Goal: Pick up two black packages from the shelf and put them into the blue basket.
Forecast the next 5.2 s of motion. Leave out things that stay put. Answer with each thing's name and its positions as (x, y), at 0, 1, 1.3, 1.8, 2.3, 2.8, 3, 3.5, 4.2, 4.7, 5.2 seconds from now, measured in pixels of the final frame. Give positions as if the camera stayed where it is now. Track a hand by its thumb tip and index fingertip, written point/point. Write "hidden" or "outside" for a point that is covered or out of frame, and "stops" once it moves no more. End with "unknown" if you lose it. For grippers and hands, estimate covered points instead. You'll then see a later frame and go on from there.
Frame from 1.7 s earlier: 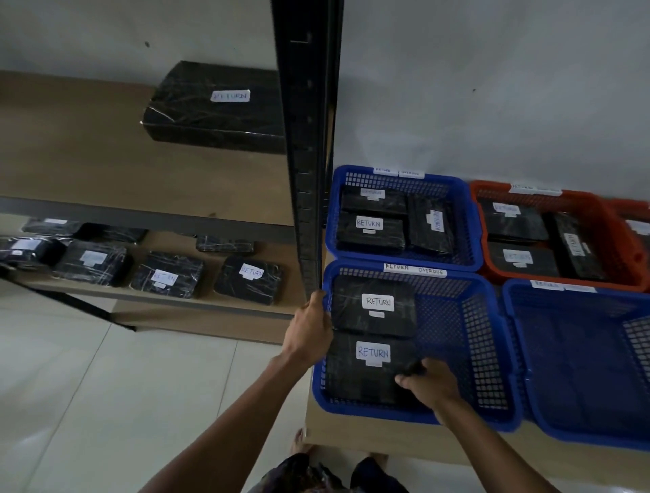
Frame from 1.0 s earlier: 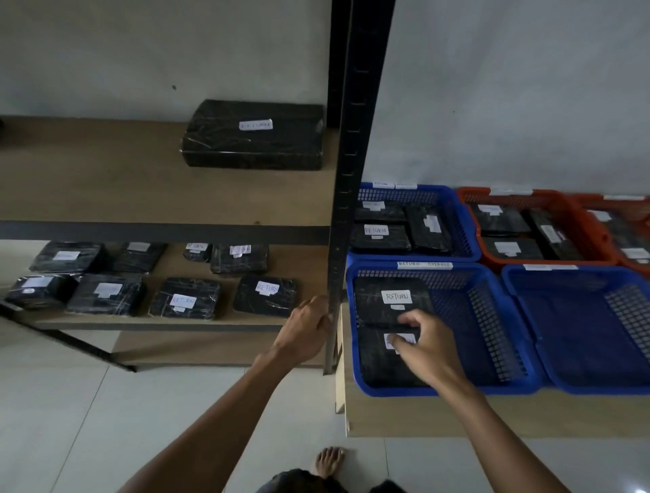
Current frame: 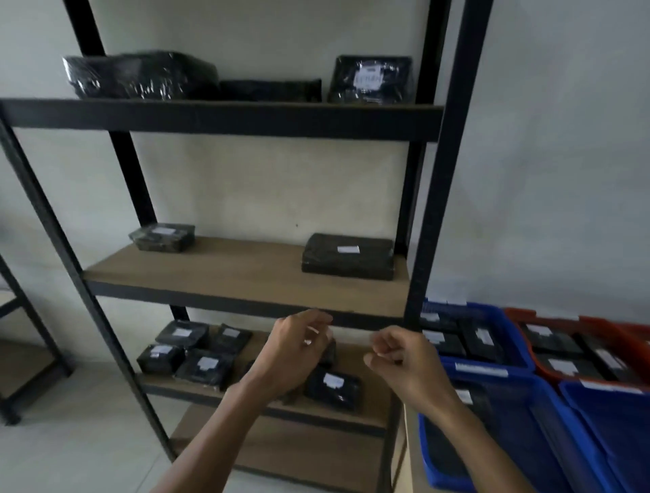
flat black package labelled B: (270, 90) (270, 90) (270, 90) (269, 93) (258, 74) (250, 73) (249, 77) (252, 86) (236, 91) (236, 91) hidden
left hand: (327, 327)/(332, 317) (196, 49)/(200, 50) (212, 64)/(214, 70) (235, 73)/(234, 78) (237, 93)/(226, 84) (221, 79)/(211, 72) (220, 72)/(209, 62) (233, 83)/(227, 90) (284, 62)/(288, 60) (272, 150)/(275, 146) (249, 307)/(259, 305)
right hand: (365, 357)/(368, 347) (265, 76)/(271, 67) (287, 73)/(300, 73) (297, 82)/(319, 91) (294, 103)/(311, 92) (299, 90)/(316, 89) (305, 81)/(322, 80) (305, 88)/(312, 86) (330, 97)/(328, 98) (294, 157)/(300, 152) (279, 306)/(281, 303)

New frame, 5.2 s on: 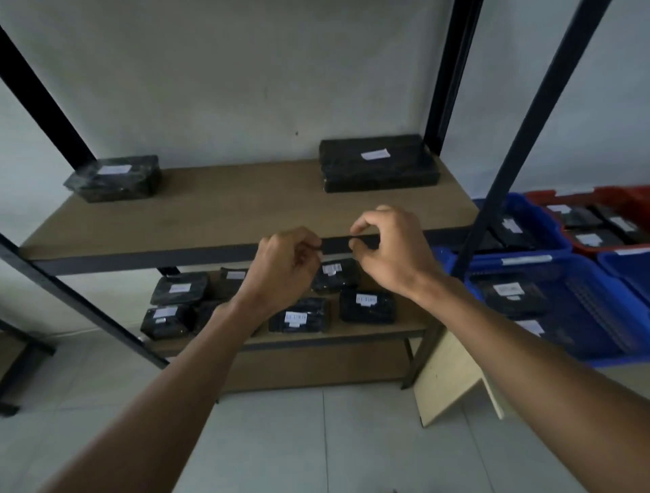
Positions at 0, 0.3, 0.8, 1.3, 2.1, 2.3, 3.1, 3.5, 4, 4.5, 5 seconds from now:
black RETURN package: (367, 306) (367, 306) (367, 306) (367, 308) (356, 324) (348, 326) (255, 348) (259, 347) (278, 337) (279, 325) (288, 319)
black RETURN package: (299, 315) (299, 315) (299, 315) (299, 315) (299, 315) (299, 315) (295, 321) (310, 314) (348, 298) (343, 292) (351, 308)
left hand: (311, 250)/(321, 244) (322, 317)/(327, 312) (344, 326)/(346, 326) (352, 303)/(349, 300) (342, 331)/(331, 318) (333, 334)/(323, 322) (246, 359)/(231, 364) (251, 360)/(233, 362) (271, 354)/(245, 338) (267, 339)/(255, 335) (270, 333)/(255, 319)
right hand: (352, 240)/(352, 236) (369, 313)/(369, 307) (384, 326)/(385, 322) (381, 295)/(387, 305) (375, 319)/(384, 306) (365, 320)/(374, 306) (307, 320)/(323, 322) (325, 325)/(336, 315) (359, 315)/(369, 307) (354, 306)/(363, 300) (359, 314)/(371, 316)

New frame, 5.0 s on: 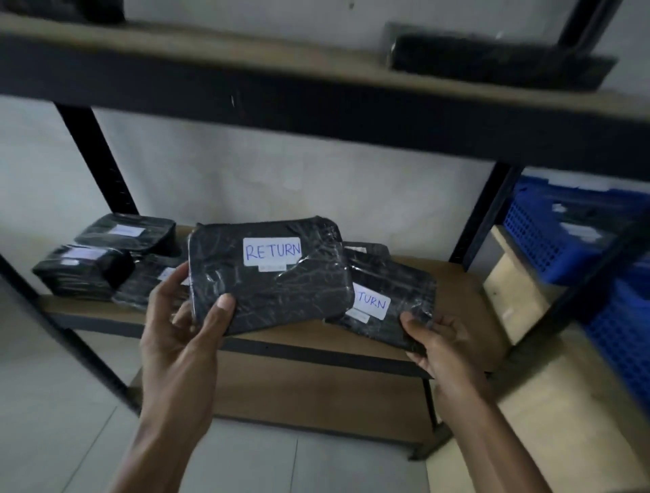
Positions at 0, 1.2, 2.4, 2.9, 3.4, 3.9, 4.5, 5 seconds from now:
black RETURN package: (270, 274) hidden outside outside outside outside stops
black RETURN package: (384, 302) hidden outside outside outside outside outside outside

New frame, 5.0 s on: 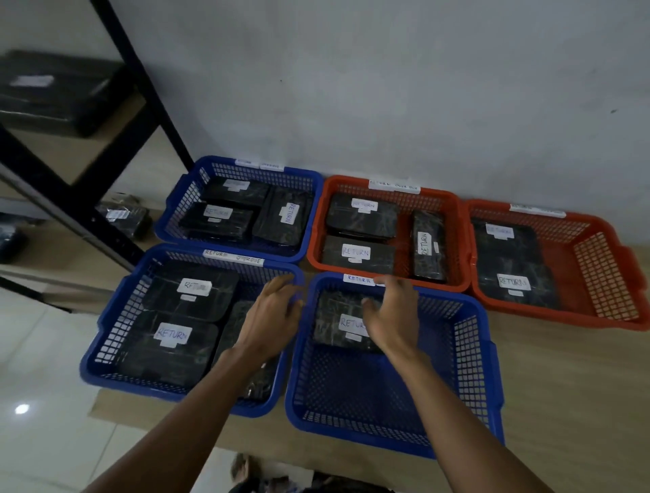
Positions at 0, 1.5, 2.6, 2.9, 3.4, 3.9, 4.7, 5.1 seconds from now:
black RETURN package: hidden outside outside outside outside outside outside (1, 242)
left hand: (298, 298)/(300, 288) outside outside outside outside outside outside outside
right hand: (366, 297)/(375, 277) outside outside outside outside outside outside outside

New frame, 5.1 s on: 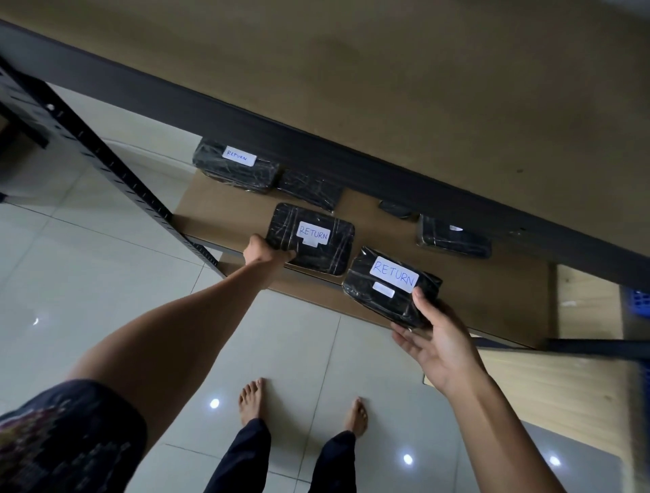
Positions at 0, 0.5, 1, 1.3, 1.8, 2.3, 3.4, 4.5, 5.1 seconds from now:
small thick black RETURN package: (392, 287) (394, 281) (505, 370) outside outside outside outside outside outside
black RETURN package: (310, 239) (306, 242) (306, 273) (477, 418) outside outside outside outside outside
left hand: (295, 251)/(270, 246) (287, 265)/(265, 246) (274, 328)/(262, 283) outside/(436, 446) outside outside outside outside outside
right hand: (411, 291)/(408, 289) (416, 291)/(413, 284) (601, 443)/(528, 364) outside outside outside outside outside outside

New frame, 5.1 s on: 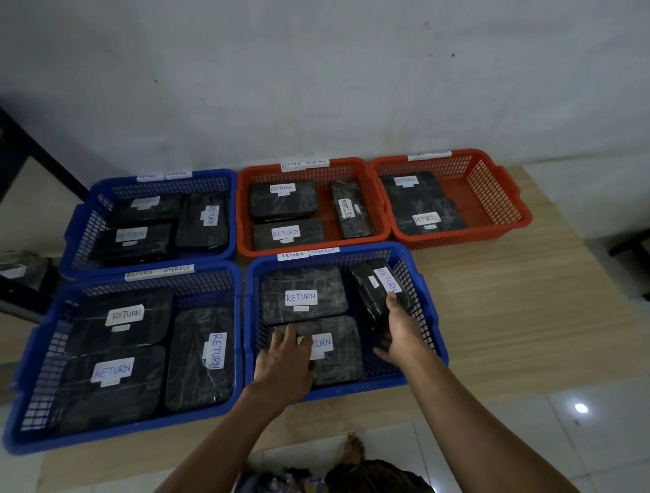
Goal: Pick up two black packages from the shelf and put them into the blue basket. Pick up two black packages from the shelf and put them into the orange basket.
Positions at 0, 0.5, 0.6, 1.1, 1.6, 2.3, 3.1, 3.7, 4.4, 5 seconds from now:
left hand: (315, 367)/(309, 332) (315, 367)/(310, 331) (316, 367)/(310, 332) (305, 347)/(300, 319) (66, 467)/(80, 443) outside outside outside outside outside
right hand: (387, 291)/(384, 317) (377, 304)/(385, 315) (377, 307)/(385, 316) (368, 327)/(378, 317) (167, 399)/(170, 381) outside outside outside outside outside

